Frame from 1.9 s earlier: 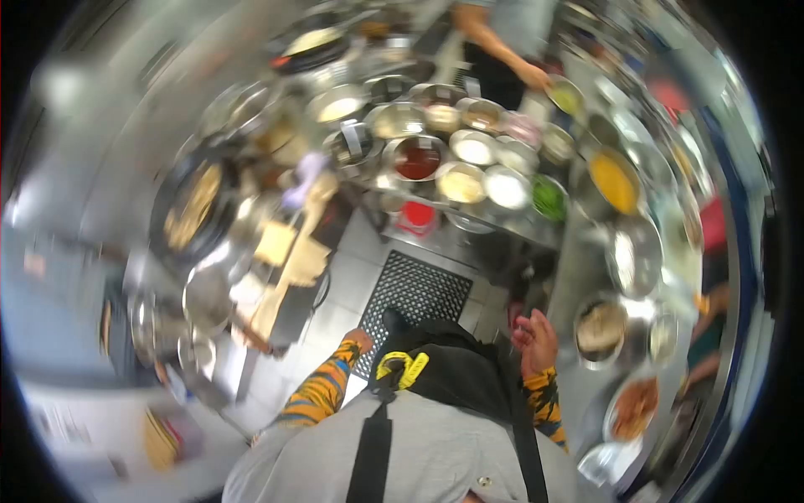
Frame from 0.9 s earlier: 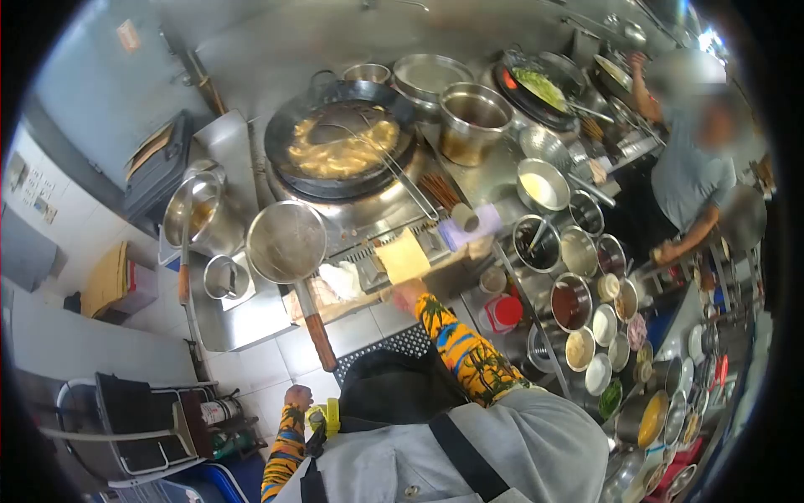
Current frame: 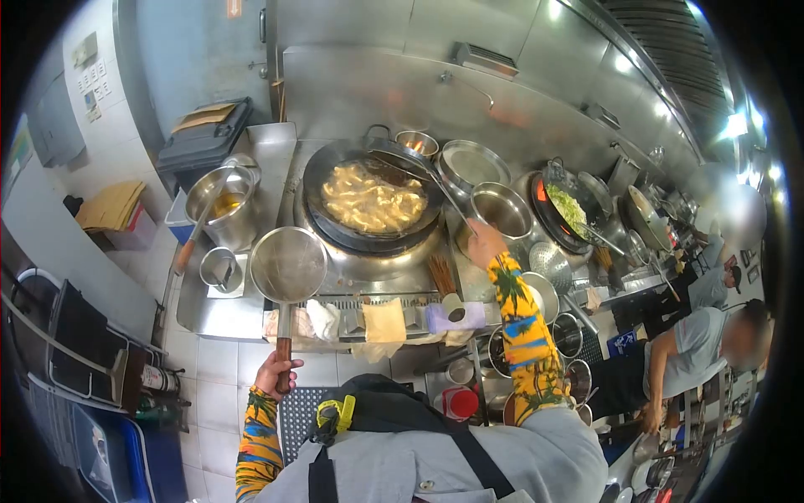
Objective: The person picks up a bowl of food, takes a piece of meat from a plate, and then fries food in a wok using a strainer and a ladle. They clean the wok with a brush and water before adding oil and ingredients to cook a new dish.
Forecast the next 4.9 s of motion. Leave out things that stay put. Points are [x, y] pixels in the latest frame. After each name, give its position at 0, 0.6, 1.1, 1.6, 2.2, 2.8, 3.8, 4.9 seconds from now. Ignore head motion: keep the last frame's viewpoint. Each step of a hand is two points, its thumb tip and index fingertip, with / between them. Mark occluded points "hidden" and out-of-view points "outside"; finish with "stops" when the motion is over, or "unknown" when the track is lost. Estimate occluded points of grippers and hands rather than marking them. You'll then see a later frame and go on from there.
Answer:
mesh strainer with wooden handle: [289, 264] [258, 220] [275, 249] [273, 247] [267, 222] [342, 140] [354, 159] [370, 192]
mesh skimmer with wire handle: [397, 166] [427, 150] [392, 164] [368, 162] [392, 146] [429, 152] [363, 194] [407, 178]
batch of fried battered strips: [373, 197] [373, 197] [373, 197] [373, 197] [373, 197] [373, 197] [359, 193] [405, 177]
left hand: [286, 362]/[287, 351] [245, 353]/[239, 330] [260, 358]/[261, 343] [259, 361]/[260, 345] [249, 350]/[248, 326] [272, 207]/[280, 179] [293, 232]/[296, 201] [351, 223]/[357, 226]
right hand: [473, 237]/[466, 219] [478, 231]/[475, 225] [444, 248]/[442, 251] [441, 250]/[438, 241] [448, 209]/[444, 201] [481, 212]/[477, 212] [401, 241]/[403, 244] [437, 262]/[435, 254]

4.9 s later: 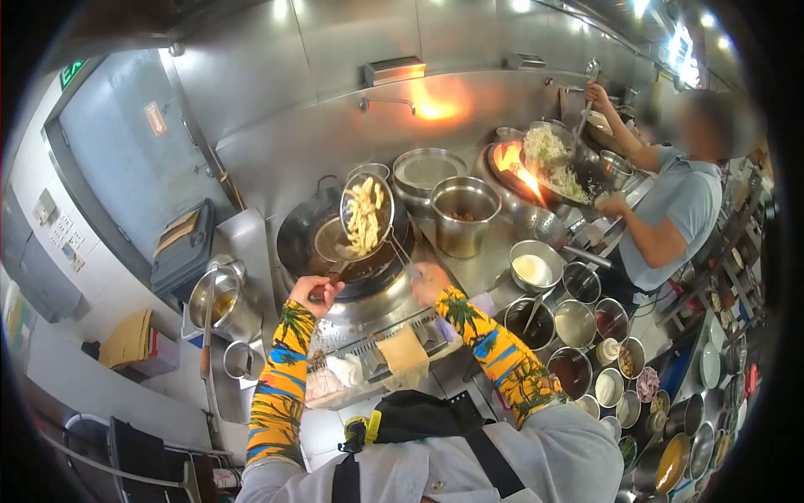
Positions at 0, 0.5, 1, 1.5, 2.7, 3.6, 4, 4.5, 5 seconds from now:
mesh strainer with wooden handle: [339, 241] [333, 238] [336, 227] [334, 230] [308, 222] [263, 279] [305, 223] [322, 199] [262, 259]
mesh skimmer with wire handle: [367, 214] [352, 199] [470, 196] stops
wide steel bowl: hidden hidden hidden outside [581, 286] [412, 239] [454, 286] [375, 217] [361, 224]
batch of fried battered strips: [364, 214] [333, 234] [340, 229] [347, 238] [306, 224] [411, 244] [456, 290] [379, 218] [359, 224]
left hand: [325, 280]/[333, 279] [311, 292]/[320, 288] [299, 292]/[309, 288] [294, 283]/[305, 288] [269, 303]/[277, 295] [267, 388]/[268, 374] [303, 279]/[306, 284] [298, 271]/[301, 263] [274, 361]/[277, 351]
right hand: [417, 279]/[414, 272] [406, 282]/[404, 267] [460, 266]/[462, 266] [616, 492]/[609, 485] [579, 362]/[584, 358] [439, 277]/[440, 279] [488, 315]/[487, 319] [390, 225]/[391, 229] [381, 239]/[381, 242]

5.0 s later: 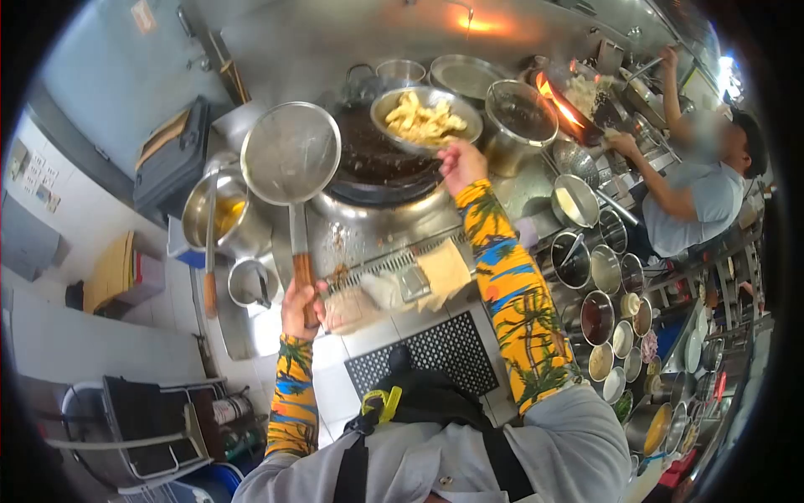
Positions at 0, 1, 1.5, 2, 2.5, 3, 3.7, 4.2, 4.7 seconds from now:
mesh strainer with wooden handle: [290, 153] [314, 217] [325, 242] stops
mesh skimmer with wire handle: [521, 113] [521, 113] [521, 113] [521, 113] [521, 113] [521, 113] [521, 113] [571, 88] [544, 108]
wide steel bowl: [426, 119] [624, 481] [622, 483] [622, 483] [622, 483] [622, 483] [622, 483] [622, 483] hidden
small steel bowl: outside outside outside [579, 448] [584, 440] outside hidden hidden hidden
slab of pork: outside outside outside [554, 419] [584, 410] [623, 402] [535, 208] [543, 104] hidden
batch of fried battered strips: [423, 119] [623, 480] [620, 484] [620, 484] [620, 484] [620, 484] [620, 484] [620, 484] hidden
left hand: [309, 288]/[310, 272] [479, 286]/[474, 267] [536, 397]/[539, 389] [609, 450]/[632, 430] [640, 442]/[644, 441] [671, 438]/[676, 438] [598, 185]/[606, 182] [547, 76]/[547, 73] [554, 268]/[548, 262]
right hand: [455, 142]/[455, 145] [610, 500]/[607, 500] outside [594, 468]/[597, 458] [596, 462]/[599, 451] outside [598, 248]/[591, 242] [615, 182]/[611, 179] [604, 192]/[598, 186]

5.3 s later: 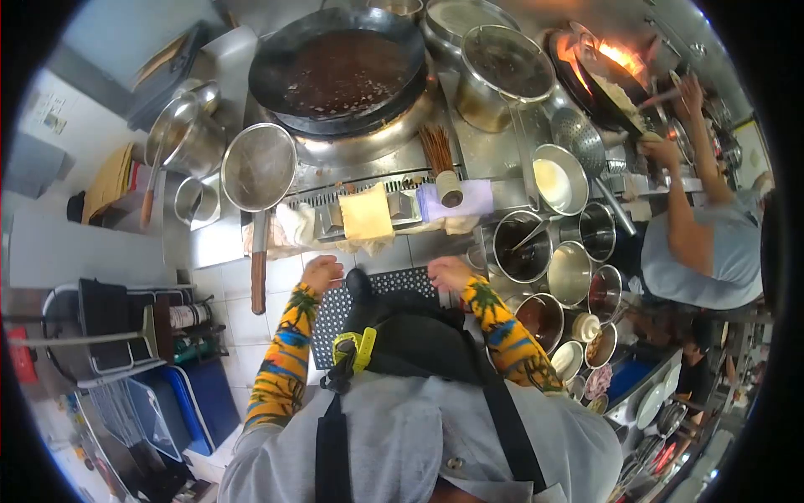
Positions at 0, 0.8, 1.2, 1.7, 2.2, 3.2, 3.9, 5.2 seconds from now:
long steel ladle with wooden grip: [168, 126] [168, 126] [168, 126] [168, 126] [168, 126] outside [376, 14] [464, 12]
white cloth: [297, 223] [290, 217] [294, 222] [292, 221] [296, 213] [271, 146] [314, 138] [246, 364]
beige towel: [374, 244] [367, 252] [363, 256] hidden hidden hidden hidden [365, 248]
left hand: [335, 270]/[338, 260] [293, 226]/[282, 227] [370, 274]/[358, 256] [302, 217]/[289, 231] [315, 224]/[290, 220] [279, 129]/[307, 129] [300, 120]/[328, 127] [227, 355]/[247, 342]
right hand: [432, 266]/[430, 265] [399, 253]/[409, 246] [363, 252]/[358, 254] [410, 262]/[411, 262] [282, 220]/[281, 214] [212, 79]/[219, 66] [413, 96]/[418, 64] [550, 24]/[522, 23]

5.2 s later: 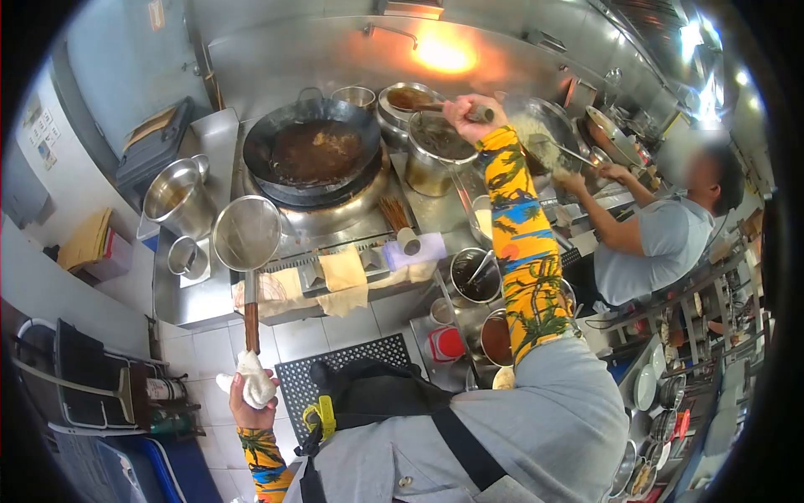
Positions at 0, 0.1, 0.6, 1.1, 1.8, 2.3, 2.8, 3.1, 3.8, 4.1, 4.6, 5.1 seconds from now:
long steel ladle with wooden grip: [410, 101] [429, 110] [439, 113] [319, 141] [372, 109] [450, 111] [322, 142] [303, 150] [429, 122] [436, 103] [326, 139] [335, 124]
white cloth: [253, 380] [249, 382] [232, 421] [244, 442] [259, 465] [262, 458] [262, 456] [262, 456] [263, 453] [259, 458] [256, 453] [244, 407]
left hand: [233, 373]/[252, 363] [231, 375]/[249, 365] [232, 412]/[237, 410] [270, 447]/[268, 448] [270, 450]/[268, 451] [274, 449]/[272, 449] [271, 451]/[269, 452] [273, 451]/[272, 451] [271, 444]/[270, 444] [269, 445]/[268, 444] [265, 448]/[266, 442] [225, 404]/[240, 389]
right hand: [463, 99]/[446, 102] [475, 106]/[462, 108] [444, 166]/[447, 166] [318, 180]/[317, 179] [412, 92]/[403, 93] [444, 144]/[442, 146] [324, 170]/[325, 171] [333, 142]/[326, 147] [440, 119]/[436, 114] [433, 158]/[434, 155] [337, 169]/[338, 170] [392, 117]/[377, 120]

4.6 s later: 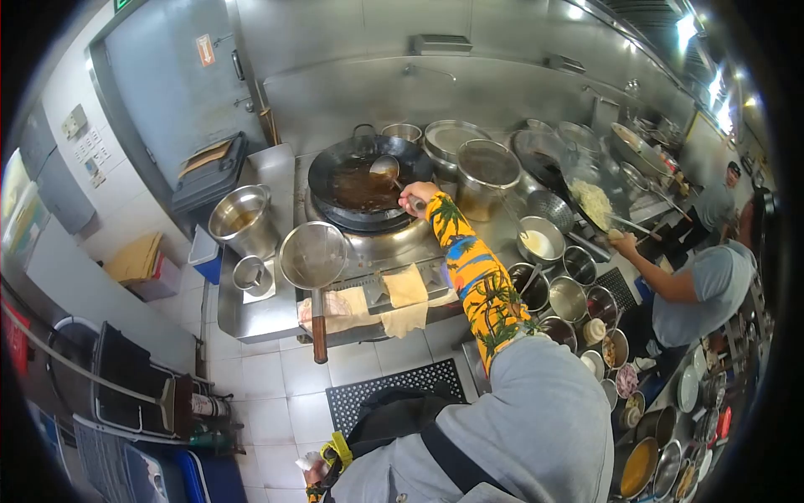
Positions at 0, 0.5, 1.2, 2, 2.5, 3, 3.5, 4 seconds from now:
black wok: [369, 176] [369, 176] [369, 176] [372, 181] [372, 179] [370, 182] [374, 161] [401, 141]
long steel ladle with wooden grip: [386, 170] [408, 155] [504, 139] [493, 139] [380, 93] [361, 114] [402, 99] [447, 91]
white cloth: [308, 463] [312, 405] [377, 225] [383, 211] [380, 215] [363, 220] [358, 191] [396, 164]
left hand: [318, 458]/[318, 454] [294, 402]/[309, 389] [363, 210]/[378, 215] [375, 194]/[380, 200] [379, 198]/[385, 203] [373, 218]/[369, 216] [364, 180]/[365, 184] [402, 152]/[405, 159]
right hand: [403, 193]/[404, 194] [448, 147]/[435, 150] [531, 185]/[529, 178] [528, 218]/[531, 202] [435, 136]/[428, 119] [415, 131]/[413, 129] [451, 129]/[443, 121] [487, 131]/[481, 125]

